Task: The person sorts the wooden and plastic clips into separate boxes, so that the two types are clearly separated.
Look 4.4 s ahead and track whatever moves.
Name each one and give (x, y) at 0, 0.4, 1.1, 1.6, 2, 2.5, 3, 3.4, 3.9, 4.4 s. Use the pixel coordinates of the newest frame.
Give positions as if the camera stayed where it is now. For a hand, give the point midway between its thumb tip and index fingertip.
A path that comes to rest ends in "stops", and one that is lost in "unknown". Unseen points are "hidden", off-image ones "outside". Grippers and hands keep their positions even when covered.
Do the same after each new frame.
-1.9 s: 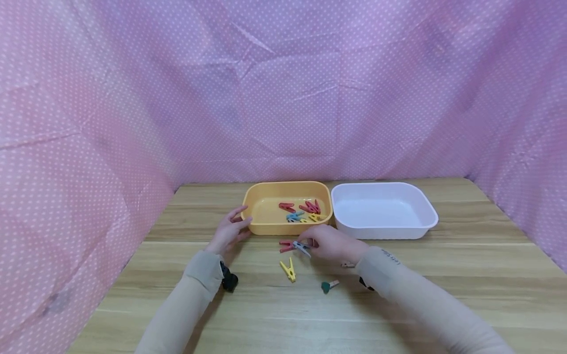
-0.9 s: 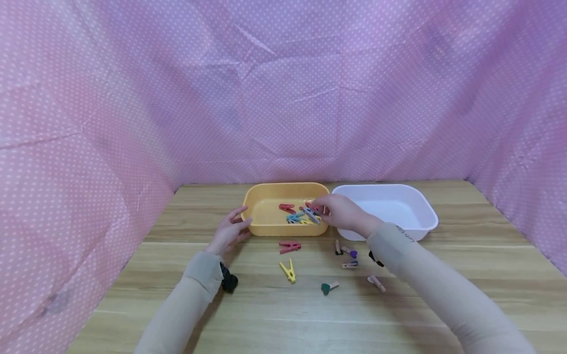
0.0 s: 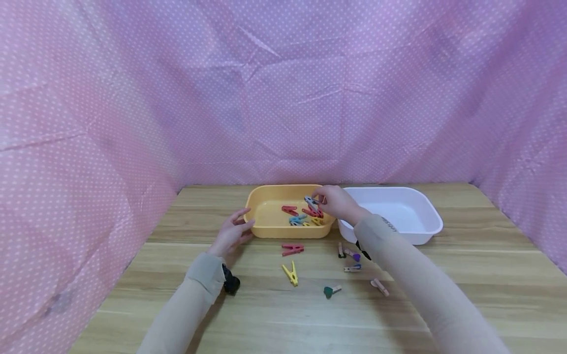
light blue plastic clothespin: (311, 202) (310, 200) (306, 218) stops
right hand: (314, 205) (314, 204) (309, 206) (305, 213) (300, 223) (294, 235) (287, 251) (284, 265) (284, 283) (286, 292)

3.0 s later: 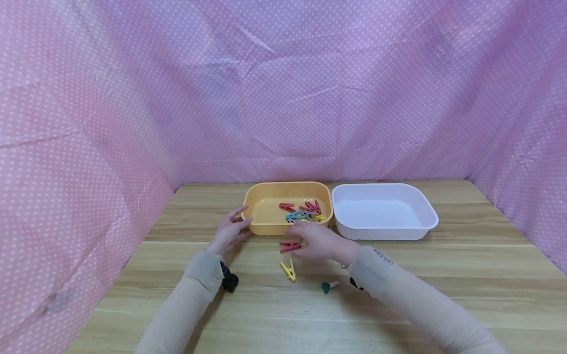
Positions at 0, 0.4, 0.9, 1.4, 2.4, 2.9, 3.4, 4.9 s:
yellow plastic clothespin: (289, 270) (289, 270) (289, 270) (289, 270) (291, 271) (293, 251) (299, 241) (314, 209)
right hand: (284, 248) (282, 262) (282, 279) (284, 288) (287, 282) (289, 261) (296, 250) (310, 213)

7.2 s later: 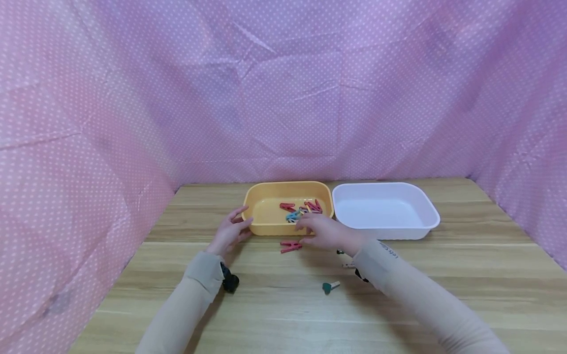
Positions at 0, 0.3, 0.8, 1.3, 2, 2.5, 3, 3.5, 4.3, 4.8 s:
red plastic clothespin: (291, 246) (291, 246) (291, 246) (291, 246) (289, 256) (291, 264) (290, 264) (289, 257) (300, 237) (301, 215)
right hand: (294, 239) (292, 246) (284, 259) (282, 263) (288, 271) (291, 275) (289, 274) (286, 267) (294, 246) (300, 224)

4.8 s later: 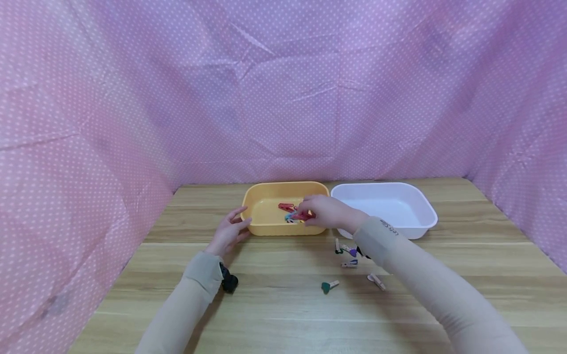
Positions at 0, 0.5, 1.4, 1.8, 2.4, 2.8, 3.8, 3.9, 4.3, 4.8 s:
right hand: (299, 224) (301, 213) (298, 212) (308, 205) (347, 194) (390, 191) (422, 217) stops

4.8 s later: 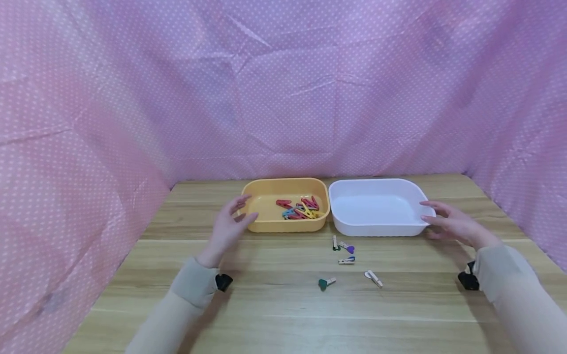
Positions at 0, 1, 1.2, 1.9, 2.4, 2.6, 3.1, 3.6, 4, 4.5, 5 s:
wooden clip with green heart: (326, 283) (326, 283) (326, 283) (326, 283) (330, 282) (331, 283) (330, 283) (330, 261) (329, 242) (333, 220) (337, 205)
left hand: (251, 206) (325, 259) (330, 265) (339, 282) (338, 289) (336, 289) (335, 287) (333, 268) (332, 244) (340, 222) (346, 199)

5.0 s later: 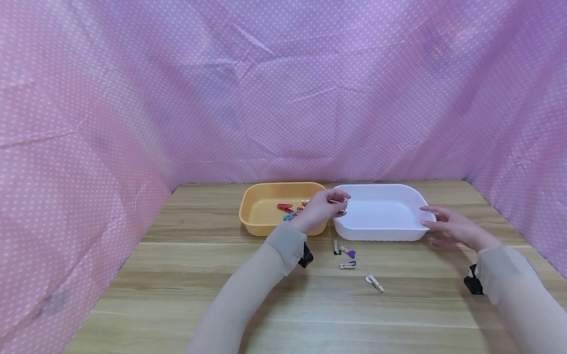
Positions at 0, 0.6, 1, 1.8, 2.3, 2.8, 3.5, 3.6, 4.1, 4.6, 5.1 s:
wooden clip with green heart: (339, 208) (342, 200) (347, 202) (349, 224) stops
left hand: (348, 203) (351, 194) (356, 199) (360, 196) (369, 207) (374, 228) (383, 261) (384, 268) (389, 290) (391, 296) (387, 299)

